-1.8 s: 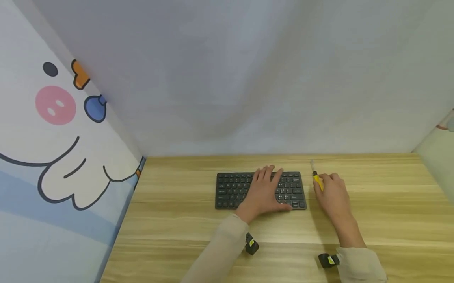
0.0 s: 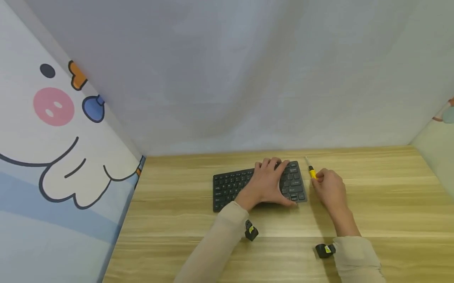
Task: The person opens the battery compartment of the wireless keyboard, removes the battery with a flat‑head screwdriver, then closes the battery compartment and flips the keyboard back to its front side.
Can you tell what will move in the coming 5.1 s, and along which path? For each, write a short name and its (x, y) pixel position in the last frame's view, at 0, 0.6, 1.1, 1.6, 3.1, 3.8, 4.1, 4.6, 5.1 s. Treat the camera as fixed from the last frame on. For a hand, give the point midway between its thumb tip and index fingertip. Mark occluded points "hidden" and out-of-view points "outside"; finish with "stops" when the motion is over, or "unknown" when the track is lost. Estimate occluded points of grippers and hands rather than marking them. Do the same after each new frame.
black wireless keyboard: (258, 187) (259, 183) (258, 179) (253, 174) (240, 174) (244, 176) (248, 176) (253, 176) (248, 176)
left hand: (286, 179) (287, 173) (282, 168) (270, 158) (236, 152) (237, 154) (241, 154) (240, 153) (233, 153)
right hand: (307, 176) (306, 175) (307, 177) (307, 176) (308, 174) (271, 182) (261, 190) (255, 197) (253, 199)

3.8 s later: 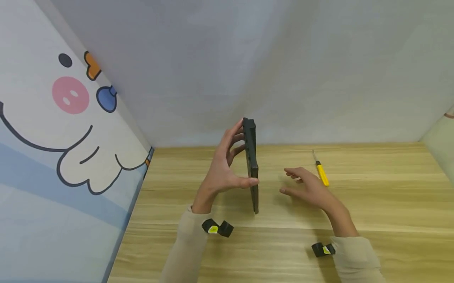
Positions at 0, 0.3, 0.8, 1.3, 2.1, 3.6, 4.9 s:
black wireless keyboard: (253, 167) (257, 168) (260, 170) (256, 169) (251, 170) (247, 176) (243, 187)
left hand: (246, 147) (250, 147) (249, 145) (242, 145) (225, 145) (207, 165) (205, 182)
right hand: (277, 177) (266, 185) (261, 191) (258, 192) (268, 190) (279, 182) (273, 185)

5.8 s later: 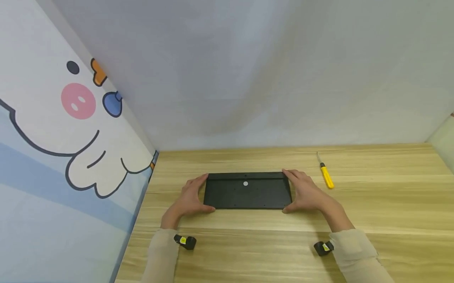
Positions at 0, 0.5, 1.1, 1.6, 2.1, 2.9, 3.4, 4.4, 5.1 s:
left hand: (210, 188) (210, 188) (214, 183) (230, 176) (248, 175) (254, 177) stops
right hand: (277, 187) (277, 187) (276, 179) (272, 175) (269, 174) stops

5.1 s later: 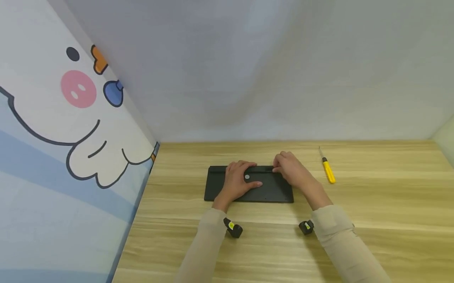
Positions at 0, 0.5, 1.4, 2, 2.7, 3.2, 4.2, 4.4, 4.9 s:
black battery cover: (273, 168) (275, 167) (281, 161) (286, 162) stops
right hand: (269, 167) (270, 166) (277, 161) (282, 161) (281, 162) (287, 160) (313, 159) (316, 160) (319, 163)

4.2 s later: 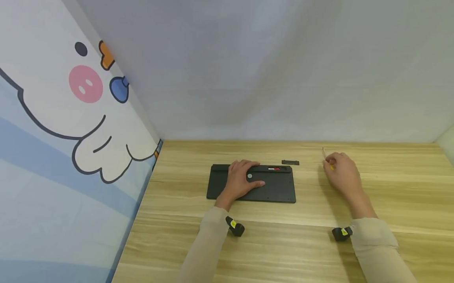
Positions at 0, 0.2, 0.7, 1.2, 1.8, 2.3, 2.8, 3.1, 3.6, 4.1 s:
yellow-handled screwdriver: (331, 166) (330, 165) (332, 165) (334, 165) (327, 162) (315, 163) (303, 166) (301, 168) (298, 170) (294, 167)
right hand: (316, 160) (319, 162) (322, 165) (324, 164) (317, 161) (303, 162) (292, 166) (292, 168) (290, 170) (287, 168)

